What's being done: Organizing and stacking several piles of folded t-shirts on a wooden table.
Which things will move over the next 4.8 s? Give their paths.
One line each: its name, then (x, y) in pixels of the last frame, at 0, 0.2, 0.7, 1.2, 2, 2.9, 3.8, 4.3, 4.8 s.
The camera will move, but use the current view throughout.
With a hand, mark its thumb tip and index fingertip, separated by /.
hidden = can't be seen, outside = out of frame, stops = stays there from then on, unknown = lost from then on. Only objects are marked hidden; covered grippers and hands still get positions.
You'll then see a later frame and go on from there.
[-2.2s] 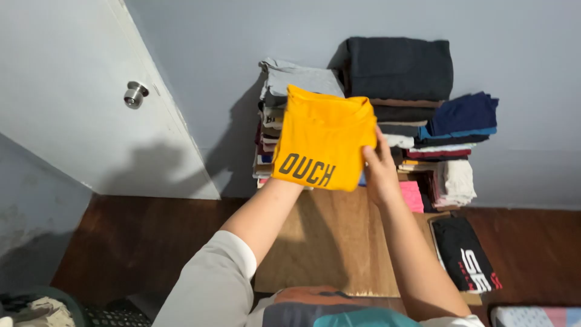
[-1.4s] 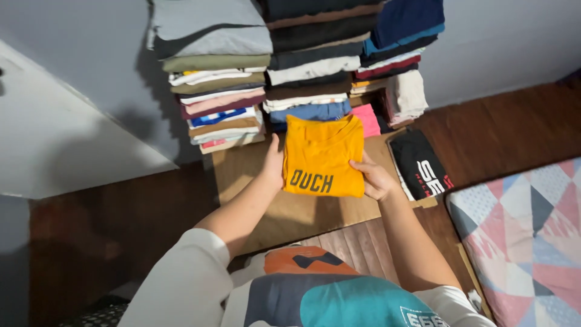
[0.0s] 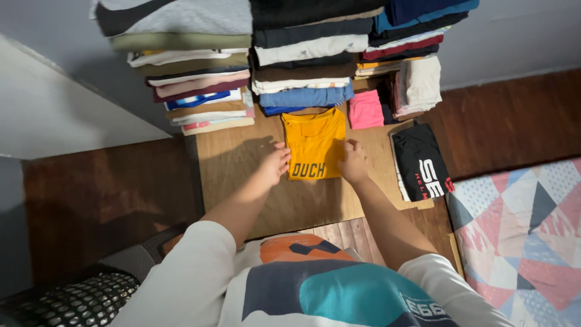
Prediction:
grey t-shirt with black swoosh: (177, 14) (177, 14) (177, 14) (177, 14) outside (273, 54) (326, 174) (316, 150) (313, 148)
left hand: (284, 149)/(285, 144) (283, 144)/(285, 137) (240, 101)/(241, 89) (212, 36)/(211, 20) (194, 10)/outside (254, 21)/(279, 12) (303, 159)/(310, 159) (292, 152)/(293, 141) (290, 170)/(286, 152)
right hand: (340, 159)/(342, 140) (334, 162)/(331, 140) (282, 125)/(267, 102) (224, 28)/outside outside (333, 64)/(324, 56) (352, 168)/(347, 171) (342, 164)/(343, 149) (343, 164)/(345, 141)

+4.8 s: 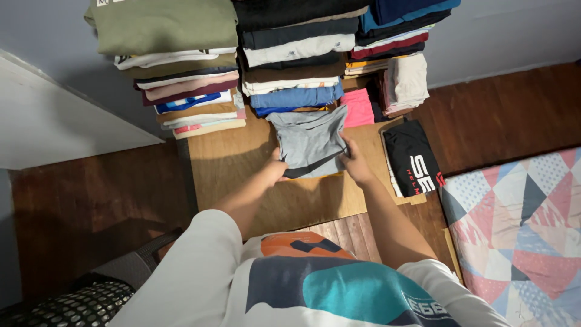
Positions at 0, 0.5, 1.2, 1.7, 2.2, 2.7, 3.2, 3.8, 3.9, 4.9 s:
grey t-shirt with black swoosh: (310, 143) (312, 148) (297, 161) stops
green MANILA t-shirt: (165, 22) (165, 22) (165, 22) (165, 22) outside (166, 21) (197, 23) (256, 89) (262, 98) (256, 162)
left hand: (287, 166)/(283, 149) (282, 157)/(280, 149) (232, 88)/(235, 76) (194, 49)/(198, 38) (172, 37)/(193, 20) (172, 17)/(198, 7) outside (216, 56)/(237, 45) (207, 76)/(236, 74) (233, 172)/(229, 154)
right hand: (340, 159)/(340, 136) (341, 164)/(339, 138) (254, 93)/(234, 68) (203, 52)/(175, 11) (201, 11)/outside (196, 66)/(163, 44) (256, 41)/(267, 9) (299, 90)/(295, 76) (304, 103)/(299, 88) (285, 168)/(281, 154)

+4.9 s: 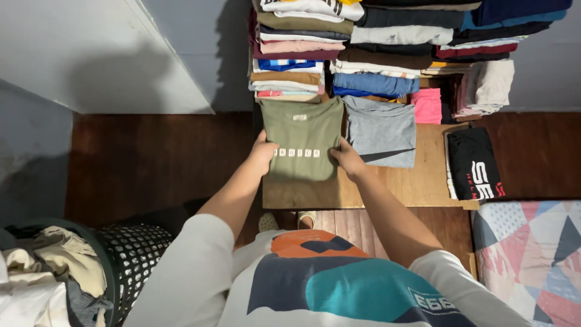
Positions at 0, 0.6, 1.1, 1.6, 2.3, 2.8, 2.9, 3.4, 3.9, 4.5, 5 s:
plain bright yellow t-shirt: outside outside outside outside outside outside outside outside (327, 2) (350, 60) (360, 115)
left hand: (278, 146)/(277, 128) (271, 147)/(268, 140) (281, 132)/(283, 127) (303, 87)/(306, 76) (316, 10)/outside (314, 8)/(310, 1) (314, 8)/(310, 1) (313, 12)/(310, 1) outside (350, 37)/(363, 16) (362, 108)/(380, 84)
right hand: (330, 151)/(328, 138) (326, 160)/(322, 142) (328, 150)/(324, 132) (326, 105)/(320, 83) (334, 6)/outside (329, 7)/outside (327, 4)/outside outside (339, 34)/(324, 8) (376, 62)/(352, 57) (378, 102)/(352, 99)

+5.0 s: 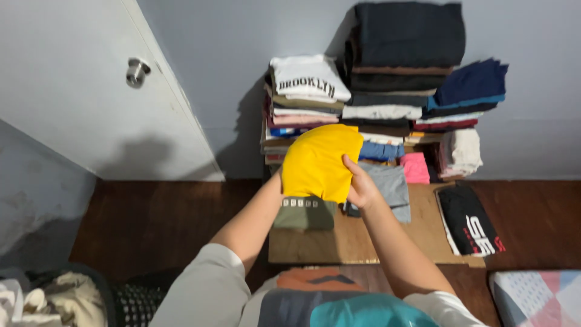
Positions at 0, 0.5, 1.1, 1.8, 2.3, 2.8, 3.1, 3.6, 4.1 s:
plain bright yellow t-shirt: (320, 163) (310, 201) (295, 182) (294, 186) (298, 197) stops
white BROOKLYN t-shirt: (308, 78) (308, 78) (308, 78) (308, 78) (308, 78) (308, 78) (300, 78) (299, 70) (302, 97)
left hand: (327, 159)/(341, 141) (278, 198)/(291, 197) (278, 195)/(275, 178) (277, 210)/(268, 190) (292, 176)/(289, 164) (304, 122)/(300, 109) (305, 115)/(299, 101) (299, 104)/(302, 96) (300, 83)/(320, 78)
right hand: (345, 156)/(326, 154) (328, 196)/(316, 197) (315, 191)/(310, 182) (313, 210)/(318, 192) (317, 181)/(318, 159) (311, 108)/(305, 84) (308, 105)/(300, 83) (313, 88)/(307, 77) (319, 125)/(309, 107)

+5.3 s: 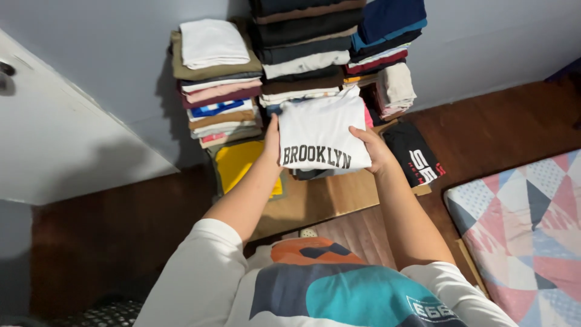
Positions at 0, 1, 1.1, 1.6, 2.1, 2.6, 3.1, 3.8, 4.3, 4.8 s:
white BROOKLYN t-shirt: (322, 134) (316, 154) (316, 155) (312, 158) stops
small plain white folded garment: (213, 44) (213, 44) (213, 44) (213, 44) (213, 44) (213, 44) (213, 44) (202, 40) (198, 75) (222, 72)
left hand: (278, 113)/(301, 113) (291, 169)/(286, 157) (291, 176)/(282, 165) (284, 180)/(274, 168) (279, 167)/(277, 159) (253, 154)/(253, 147) (222, 102)/(223, 92) (225, 89)/(217, 79) (189, 83)/(218, 72) (216, 92)/(234, 77)
right hand: (351, 128)/(342, 121) (338, 167)/(338, 149) (337, 173)/(337, 147) (335, 176)/(325, 158) (320, 168)/(313, 163) (284, 160)/(278, 156) (235, 90)/(222, 76) (227, 57)/(222, 51) (229, 109)/(214, 97) (279, 86)/(272, 73)

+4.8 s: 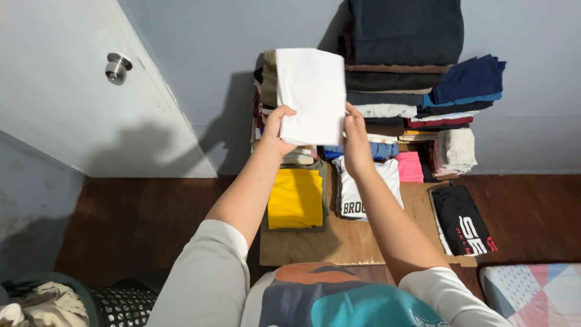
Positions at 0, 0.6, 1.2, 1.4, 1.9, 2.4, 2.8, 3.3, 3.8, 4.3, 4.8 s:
small plain white folded garment: (310, 96) (350, 167) (358, 181) (349, 173) (339, 186) (345, 191) stops
plain khaki t-shirt: (270, 77) (270, 77) (270, 77) (270, 77) (270, 77) (270, 77) (270, 77) (270, 77) (260, 79) (245, 70) (242, 101)
left hand: (290, 110)/(306, 101) (325, 168)/(338, 167) (334, 193)/(336, 169) (329, 187)/(327, 166) (317, 206)/(317, 196) (314, 195)/(315, 190) (305, 182)/(304, 176) (271, 146)/(273, 139) (272, 116)/(270, 106) (270, 115)/(268, 105) (248, 98)/(270, 92)
right hand: (348, 117)/(343, 104) (364, 175)/(361, 162) (370, 192)/(369, 177) (363, 191)/(366, 178) (353, 209)/(350, 193) (355, 210)/(349, 194) (337, 198)/(328, 186) (288, 135)/(273, 119) (278, 109)/(266, 82) (274, 75)/(269, 65) (260, 129)/(252, 113)

